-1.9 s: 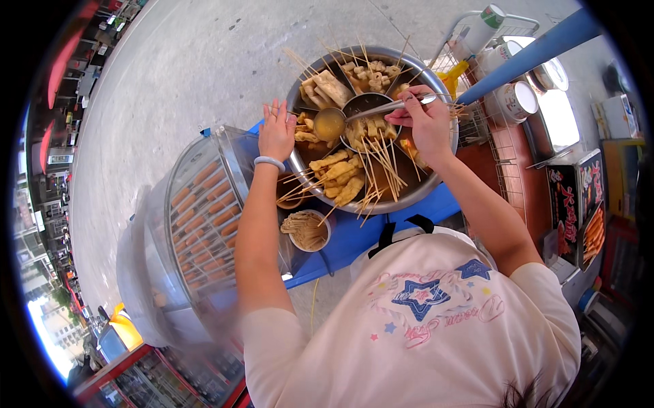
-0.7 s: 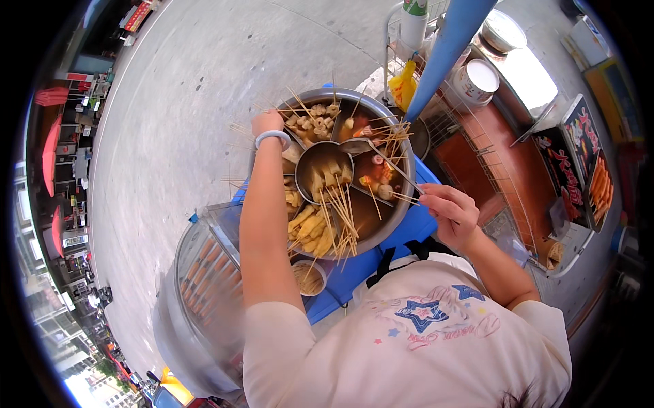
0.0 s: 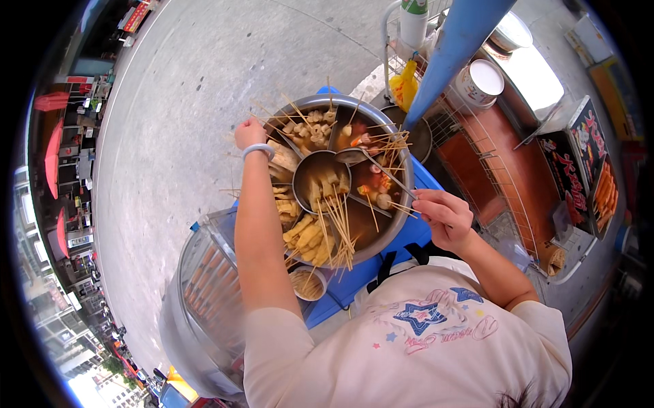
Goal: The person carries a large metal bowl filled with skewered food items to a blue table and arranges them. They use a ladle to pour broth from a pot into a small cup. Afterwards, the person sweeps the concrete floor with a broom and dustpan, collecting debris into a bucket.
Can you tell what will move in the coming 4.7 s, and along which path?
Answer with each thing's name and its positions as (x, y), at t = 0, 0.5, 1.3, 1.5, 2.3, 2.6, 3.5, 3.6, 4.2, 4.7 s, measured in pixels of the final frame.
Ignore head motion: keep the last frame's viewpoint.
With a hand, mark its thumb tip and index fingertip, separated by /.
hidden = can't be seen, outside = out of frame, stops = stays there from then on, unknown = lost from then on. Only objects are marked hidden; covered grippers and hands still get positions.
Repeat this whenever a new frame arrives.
metal ladle: (380, 169) (380, 172) (387, 169) (387, 170) (342, 115) (350, 114) (386, 162) (385, 166) (412, 199) (429, 195)
left hand: (254, 117)/(256, 123) (251, 114)/(251, 122) (337, 140)/(295, 89) (316, 117)/(277, 82) (300, 104)/(292, 94) (292, 103)/(271, 96) (310, 123)/(308, 113) (307, 153)/(313, 140) (390, 262)/(376, 238) (393, 189)/(383, 172)
right hand: (424, 209)/(417, 203) (422, 211)/(416, 206) (425, 210)/(418, 204) (427, 211)/(419, 205) (374, 131)/(358, 127) (391, 139)/(378, 133) (422, 194)/(414, 188) (418, 194)/(409, 191) (451, 238)/(445, 238) (472, 235)/(466, 232)

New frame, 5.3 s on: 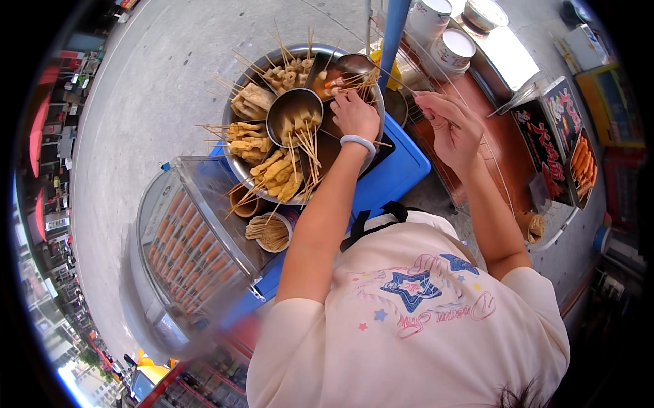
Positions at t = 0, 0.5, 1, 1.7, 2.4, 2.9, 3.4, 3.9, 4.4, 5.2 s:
metal ladle: (386, 75) (357, 80) (352, 82) (350, 79) (374, 83) (383, 101) (378, 82) (355, 98) (364, 133) (357, 122)
left hand: (367, 106)/(354, 93) (367, 109)/(359, 97) (370, 107)/(360, 95) (374, 110)/(365, 97) (384, 153)/(379, 139) (371, 146)/(346, 119) (394, 146)/(368, 116) (393, 160)/(380, 127) (319, 200)/(309, 185) (335, 203)/(324, 181)
right hand: (430, 104)/(422, 99) (371, 85)/(366, 81) (370, 80)/(360, 75) (368, 78)/(356, 75) (413, 98)/(401, 93) (426, 134)/(420, 127) (426, 114)/(419, 109) (400, 124)/(394, 119) (391, 143)/(387, 136) (373, 164)/(374, 156)

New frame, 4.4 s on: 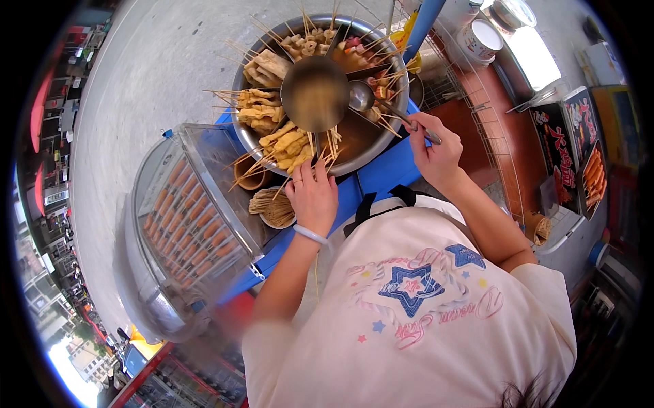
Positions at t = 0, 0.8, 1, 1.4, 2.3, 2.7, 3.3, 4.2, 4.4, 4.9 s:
metal ladle: (388, 110) (382, 98) (378, 110) (381, 118) (369, 123) stops
left hand: (331, 177)/(323, 161) (348, 182)/(340, 157) (351, 175)/(349, 165) (330, 178)/(333, 171) (343, 160)/(340, 135) (487, 236)/(503, 227) (468, 245)/(477, 234) (433, 242)/(439, 229) (403, 265)/(407, 252) (345, 301)/(328, 286)
right hand: (417, 124)/(415, 116) (396, 144)/(400, 135) (387, 157)/(391, 150) (386, 168)/(390, 160) (478, 190)/(497, 175) (550, 232)/(545, 234) (555, 225)/(550, 227) (551, 215)/(559, 214) (498, 213)/(502, 205) (487, 275)/(497, 257)

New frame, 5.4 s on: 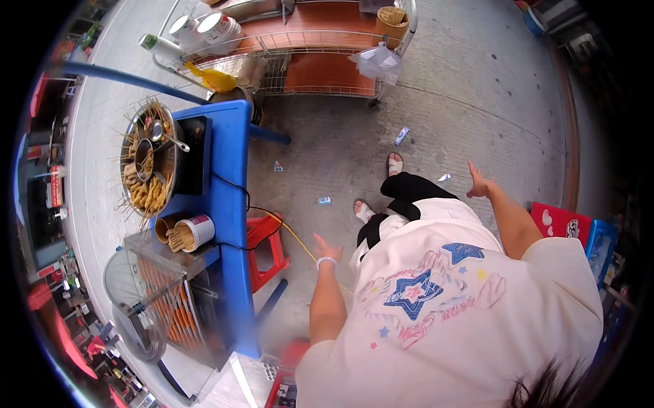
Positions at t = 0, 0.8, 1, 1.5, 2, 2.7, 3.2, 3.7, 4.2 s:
left hand: (340, 248)/(314, 235) (419, 120)/(411, 118) (428, 93)/(414, 93) (516, 27)/(515, 28) (517, 39)/(508, 36) (575, 63)/(575, 64) (555, 34)/(551, 33) (536, 13)/(532, 13) outside
right hand: (469, 198)/(472, 162) (522, 170)/(523, 168) (524, 147)/(524, 144) (552, 108)/(551, 107) (556, 135)/(555, 137) (568, 118)/(567, 118) (581, 89)/(580, 91) (567, 44)/(566, 44) (554, 11)/(552, 11)

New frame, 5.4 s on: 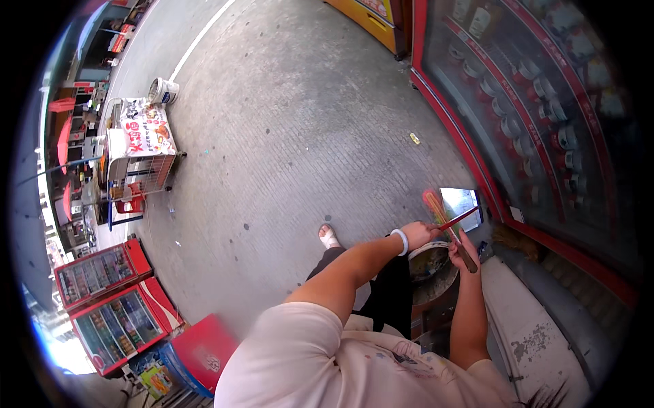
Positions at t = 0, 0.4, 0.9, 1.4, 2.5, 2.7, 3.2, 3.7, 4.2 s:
broom with green and pink bristles: (450, 228) (380, 205) (319, 175) (217, 176) (154, 213) (161, 214) (166, 218) (160, 230) (173, 254)
metal dustpan with red handle: (461, 209) (349, 170) (234, 232) (239, 281) (189, 244) (187, 241) (190, 240) (190, 241) (197, 262)
long blue and white wrapper: hidden (177, 214) (177, 214) (177, 214) (177, 214) (177, 214) (192, 241) (193, 242) (197, 260)
small teal scrap: (204, 153) (204, 153) (204, 153) (204, 153) (204, 153) (204, 153) (204, 153) (154, 249) (162, 266)
left hand: (430, 238)/(439, 232) (291, 230)/(285, 226) (205, 269)/(206, 272) (199, 310)/(202, 312) (158, 261)/(159, 264) (153, 253)/(154, 256) (157, 253)/(157, 254) (156, 255)/(157, 256) (162, 273)/(165, 274)
right hand: (461, 228)/(455, 230) (361, 228)/(363, 222) (288, 207)/(292, 204) (196, 190)/(196, 187) (145, 222)/(146, 220) (152, 221)/(152, 219) (151, 233)/(152, 230) (142, 241)/(144, 239) (159, 253)/(161, 252)

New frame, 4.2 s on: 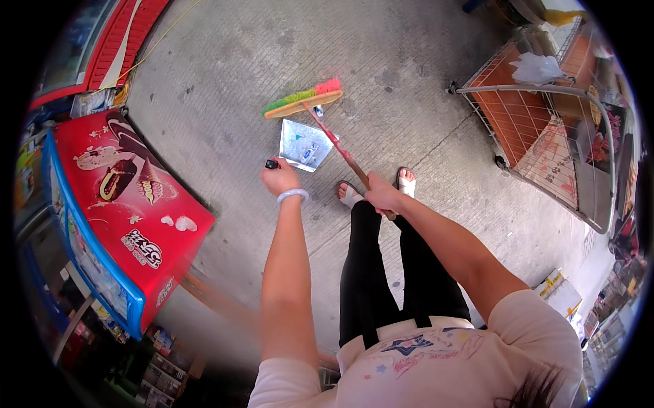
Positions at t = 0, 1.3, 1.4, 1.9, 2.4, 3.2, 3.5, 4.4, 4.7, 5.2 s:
broom with green and pink bristles: (337, 146) outside outside outside (385, 2) (386, 64) (334, 133) (291, 100) (302, 140) (431, 144)
metal dustpan with red handle: (302, 147) outside outside outside outside (285, 95) (277, 140) (235, 137) (252, 134) (298, 141)
long blue and white wrapper: (310, 153) (359, 13) (354, 14) (345, 27) (329, 48) (313, 115) (298, 151) (280, 150) (280, 146) (294, 156)
small teal scrap: (297, 137) outside outside hidden hidden hidden hidden hidden hidden hidden
left hand: (276, 156)/(279, 165) outside outside outside (297, 5)/(294, 8) (269, 130)/(265, 129) (256, 166)/(256, 167) (216, 162)/(221, 167) (221, 169)/(223, 172) (253, 178)/(247, 183)
right hand: (370, 193)/(371, 186) (445, 14)/(450, 17) (440, 25)/(443, 30) (446, 4)/(449, 5) (453, 53)/(454, 53) (412, 131)/(414, 126) (368, 187)/(370, 181) (344, 131)/(345, 126) (370, 206)/(370, 202) (440, 213)/(443, 212)

